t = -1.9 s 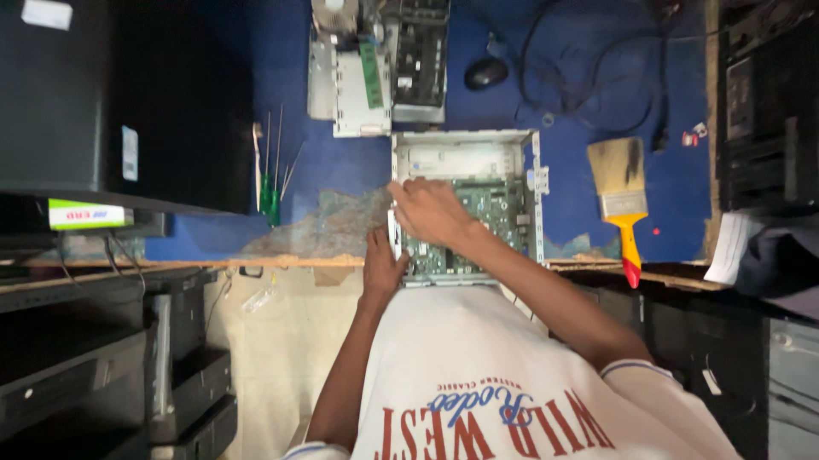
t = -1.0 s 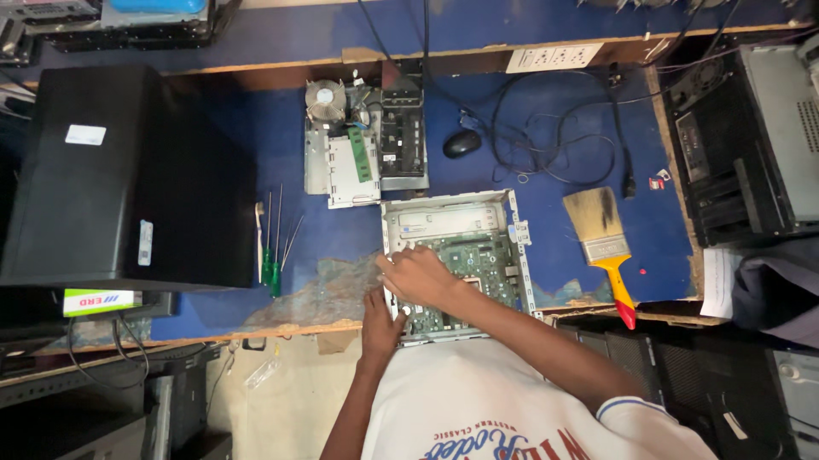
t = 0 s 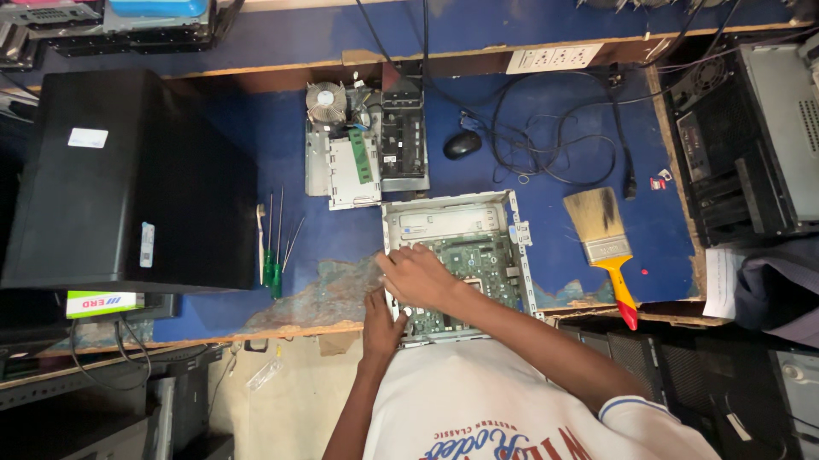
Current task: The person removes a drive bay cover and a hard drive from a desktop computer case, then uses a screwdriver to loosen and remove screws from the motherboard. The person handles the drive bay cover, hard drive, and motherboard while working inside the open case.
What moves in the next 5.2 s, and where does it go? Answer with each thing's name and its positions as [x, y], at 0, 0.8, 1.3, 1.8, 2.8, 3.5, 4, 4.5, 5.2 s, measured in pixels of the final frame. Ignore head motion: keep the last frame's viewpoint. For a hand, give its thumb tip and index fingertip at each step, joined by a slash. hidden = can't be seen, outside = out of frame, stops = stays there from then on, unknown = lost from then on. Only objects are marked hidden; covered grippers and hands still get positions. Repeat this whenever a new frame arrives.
green-handled screwdriver: hidden hidden hidden hidden hidden hidden hidden [429, 272] [452, 260]
left hand: [404, 313]/[382, 286] [404, 317]/[381, 291] [405, 319]/[378, 289] [403, 321]/[383, 295] [404, 320]/[381, 296] [404, 320]/[382, 293] [404, 319]/[384, 293] [411, 308]/[395, 283] [368, 290]/[370, 291]
right hand: [384, 281]/[388, 264] [389, 285]/[393, 264] [386, 289]/[391, 263] [387, 282]/[393, 266] [389, 284]/[392, 266] [392, 292]/[388, 263] [402, 279]/[402, 263] [430, 274]/[436, 261] [466, 253]/[471, 246]

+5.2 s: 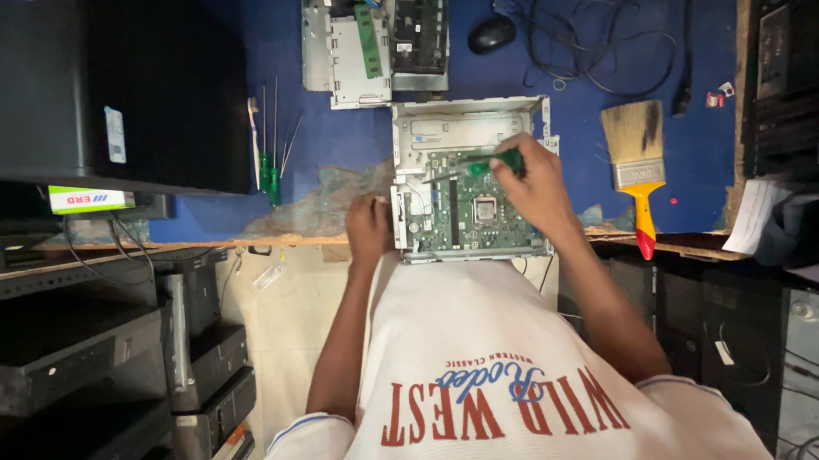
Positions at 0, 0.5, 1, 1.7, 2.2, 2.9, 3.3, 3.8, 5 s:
green-handled screwdriver: [477, 169] [533, 196] [529, 214] [525, 227] [491, 242] [479, 244] hidden hidden hidden
left hand: [379, 197]/[381, 198] [299, 54]/[288, 23] [374, 210]/[372, 202] [413, 224]/[398, 199] stops
right hand: [494, 162]/[501, 154] [553, 191]/[564, 186] [557, 209]/[558, 208] [547, 220]/[551, 217] [503, 237]/[510, 232] [485, 244]/[491, 241] [444, 259]/[455, 254] [447, 271]/[453, 255] [456, 262]/[461, 257]

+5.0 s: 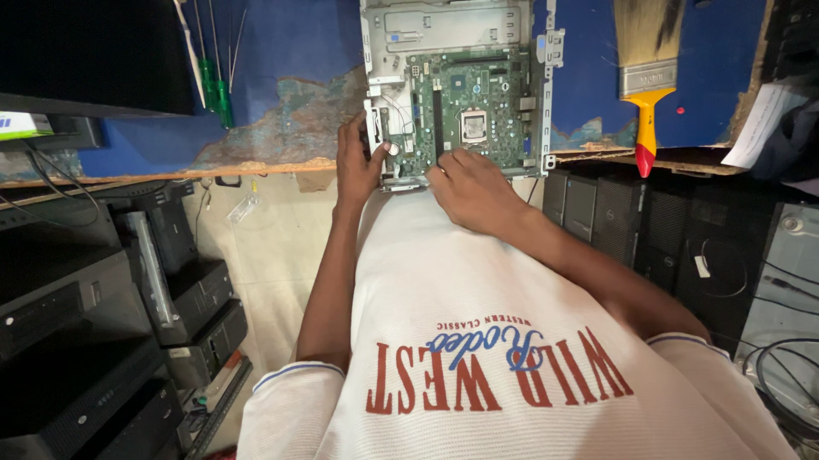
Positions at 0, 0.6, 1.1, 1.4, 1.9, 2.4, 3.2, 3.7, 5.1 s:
left hand: [386, 143]/[362, 110] [387, 142]/[363, 109] [386, 142]/[362, 110] [385, 143]/[362, 110] [387, 144]/[363, 111] [387, 144]/[362, 112] [386, 136]/[364, 105] [390, 120]/[366, 86] [390, 130]/[367, 95]
right hand: [437, 189]/[442, 183] [434, 190]/[439, 181] [433, 193]/[438, 183] [434, 196]/[436, 177] [441, 190]/[438, 177] [439, 196]/[437, 182] [430, 179]/[447, 160] [434, 168]/[447, 151] [445, 172]/[443, 159]

